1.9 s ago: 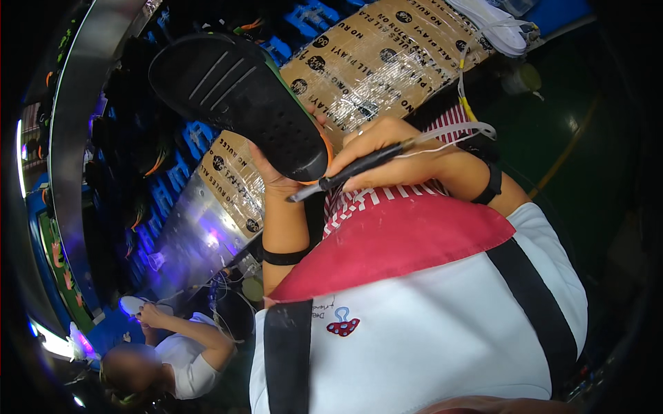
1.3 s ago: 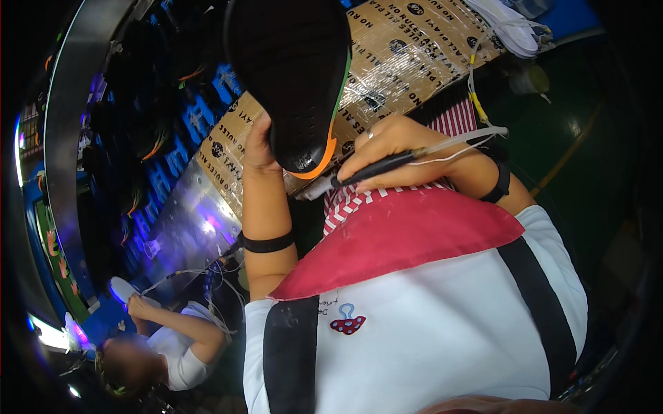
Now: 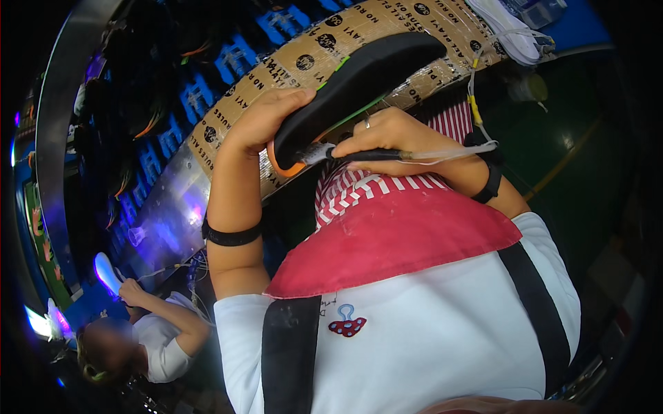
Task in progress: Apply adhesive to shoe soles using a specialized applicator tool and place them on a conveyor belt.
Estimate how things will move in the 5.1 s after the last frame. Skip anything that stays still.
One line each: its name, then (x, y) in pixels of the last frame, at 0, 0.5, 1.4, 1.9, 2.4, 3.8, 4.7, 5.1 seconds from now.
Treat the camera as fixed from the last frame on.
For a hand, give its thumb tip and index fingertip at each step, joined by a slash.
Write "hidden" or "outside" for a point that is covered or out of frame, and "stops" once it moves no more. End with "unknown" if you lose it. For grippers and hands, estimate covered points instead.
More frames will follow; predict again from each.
black adhesive brush with feed tube: (360, 154) (382, 101) (349, 64) (345, 72) (322, 118) (355, 159) stops
black sole with orange and green trim: (352, 91) (269, 99) (332, 112) (325, 110) (309, 98) (250, 68) (339, 86) (343, 113)
left hand: (309, 93)/(321, 109) (226, 119)/(262, 85) (293, 128)/(337, 108) (287, 127)/(330, 106) (284, 126)/(326, 105) (212, 109)/(276, 60) (285, 67)/(313, 71) (309, 74)/(323, 84)
right hand: (360, 171)/(345, 157) (379, 115)/(368, 95) (335, 65)/(339, 49) (330, 78)/(332, 64) (320, 114)/(320, 100) (353, 174)/(335, 161) stops

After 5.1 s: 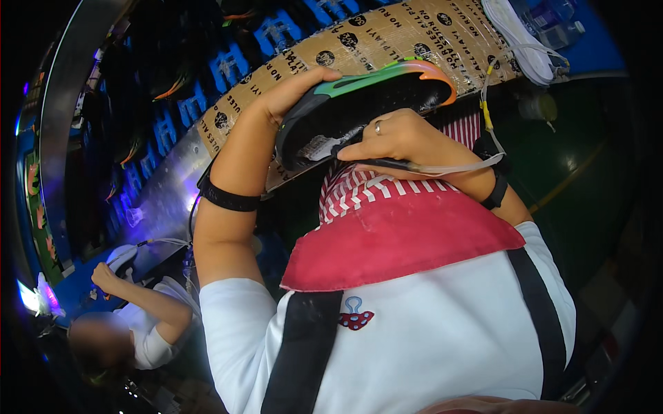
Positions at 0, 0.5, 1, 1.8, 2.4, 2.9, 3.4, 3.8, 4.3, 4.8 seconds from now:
black adhesive brush with feed tube: (368, 159) (376, 164) (412, 81) (412, 93) (432, 93) (433, 101) (407, 97) (384, 88) (389, 86) (390, 82)
black sole with orange and green trim: (360, 112) (344, 113) (341, 116) (295, 85) (88, 62) hidden hidden hidden hidden hidden
left hand: (332, 70)/(343, 82) (321, 74)/(335, 87) (308, 96)/(334, 103) (252, 125)/(241, 108) (59, 213)/(34, 202) unknown
right hand: (366, 174)/(353, 160) (371, 174)/(360, 160) (396, 80)/(394, 74) (403, 100)/(401, 84) (422, 97)/(418, 82) (422, 105)/(419, 91) (400, 104)/(397, 92) (380, 95)/(378, 83) (382, 92)/(381, 81) (386, 88)/(383, 78)

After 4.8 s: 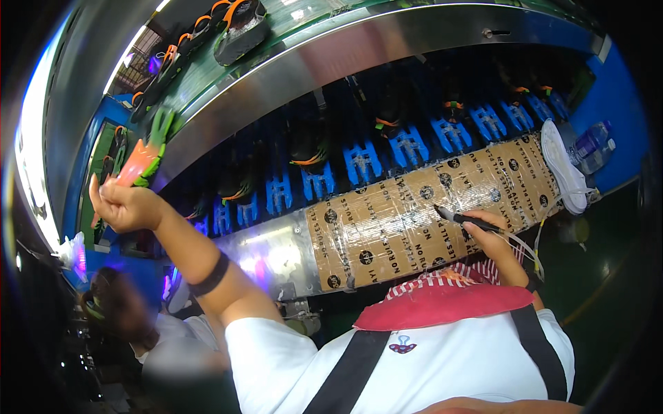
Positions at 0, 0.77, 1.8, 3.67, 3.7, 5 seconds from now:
black adhesive brush with feed tube: (470, 220) (493, 230) (455, 257) (454, 267) (450, 271) (449, 276)
black sole with orange and green trim: (145, 155) (294, 199) (436, 224) (423, 212) (423, 213) (430, 206)
left hand: (101, 189)/(94, 178) (251, 232)/(293, 177) (421, 238)/(443, 233) (398, 226)/(431, 214) (398, 225)/(431, 213) (381, 214)/(406, 200)
right hand: (467, 225)/(465, 216) (490, 233)/(488, 222) (451, 258)/(457, 248) (448, 273)/(449, 261) (445, 279)/(444, 265) (442, 288)/(435, 275)

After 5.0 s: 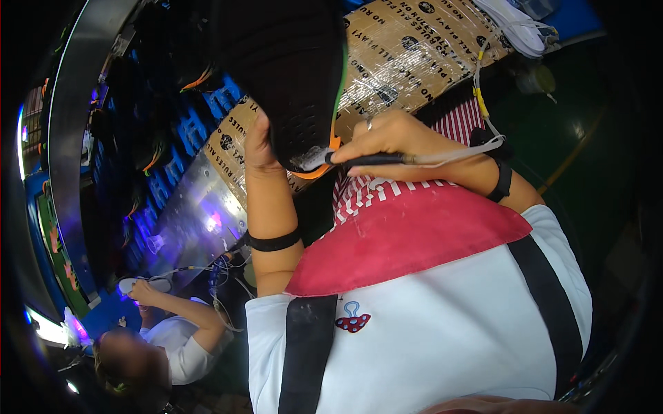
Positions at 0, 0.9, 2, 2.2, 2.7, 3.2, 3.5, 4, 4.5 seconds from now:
black adhesive brush with feed tube: (363, 159) (370, 163) (395, 100) (395, 96) (360, 53) (351, 66) (349, 83) (345, 118) (357, 155)
black sole with orange and green trim: (285, 78) (352, 106) (301, 98) (311, 96) (351, 101) (346, 99) (326, 97) (300, 83) (255, 89)
left hand: (250, 116)/(282, 87) (325, 99)/(337, 92) (276, 131)/(307, 102) (284, 128)/(321, 99) (319, 126)/(355, 108) (317, 123)/(354, 105) (298, 132)/(337, 102) (277, 130)/(316, 96) (244, 133)/(292, 77)
right hand: (358, 179)/(341, 165) (372, 175)/(356, 164) (387, 112)/(379, 95) (382, 103)/(375, 91) (348, 56)/(351, 43) (344, 73)/(346, 57) (340, 98)/(338, 83) (339, 131)/(330, 113) (355, 168)/(337, 151)

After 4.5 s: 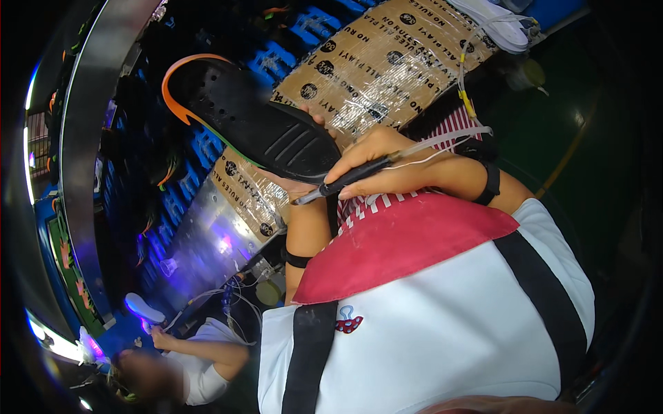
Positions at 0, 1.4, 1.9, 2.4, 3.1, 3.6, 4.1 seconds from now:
black adhesive brush with feed tube: (347, 178) (369, 172) (365, 166) (376, 171) (372, 160) (392, 99) (373, 133)
black sole with orange and green trim: (252, 119) (342, 102) (352, 127) (333, 135) (325, 131) (338, 134) (311, 130)
left hand: (245, 161)/(285, 105) (280, 100)/(309, 91) (307, 97)/(326, 107) (294, 99)/(312, 107) (283, 114)/(307, 117) (299, 135)/(326, 128) (267, 148)/(299, 132)
right hand: (346, 191)/(329, 175) (368, 188)/(349, 178) (366, 178)/(350, 169) (371, 175)/(357, 169) (374, 175)/(360, 161) (381, 105)/(375, 99) (367, 143)/(355, 127)

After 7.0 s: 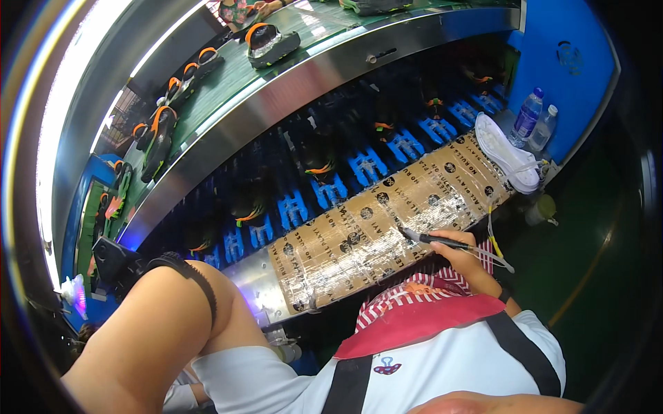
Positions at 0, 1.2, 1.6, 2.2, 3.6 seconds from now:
black adhesive brush with feed tube: (435, 239) (439, 231) (442, 231) (417, 230) (426, 233)
black sole with orange and green trim: (118, 195) (118, 195) (118, 195) (116, 196) (131, 213)
right hand: (433, 244)/(432, 234) (438, 236)/(437, 226) (438, 235)/(437, 224) (415, 233)/(415, 224) (421, 238)/(420, 227)

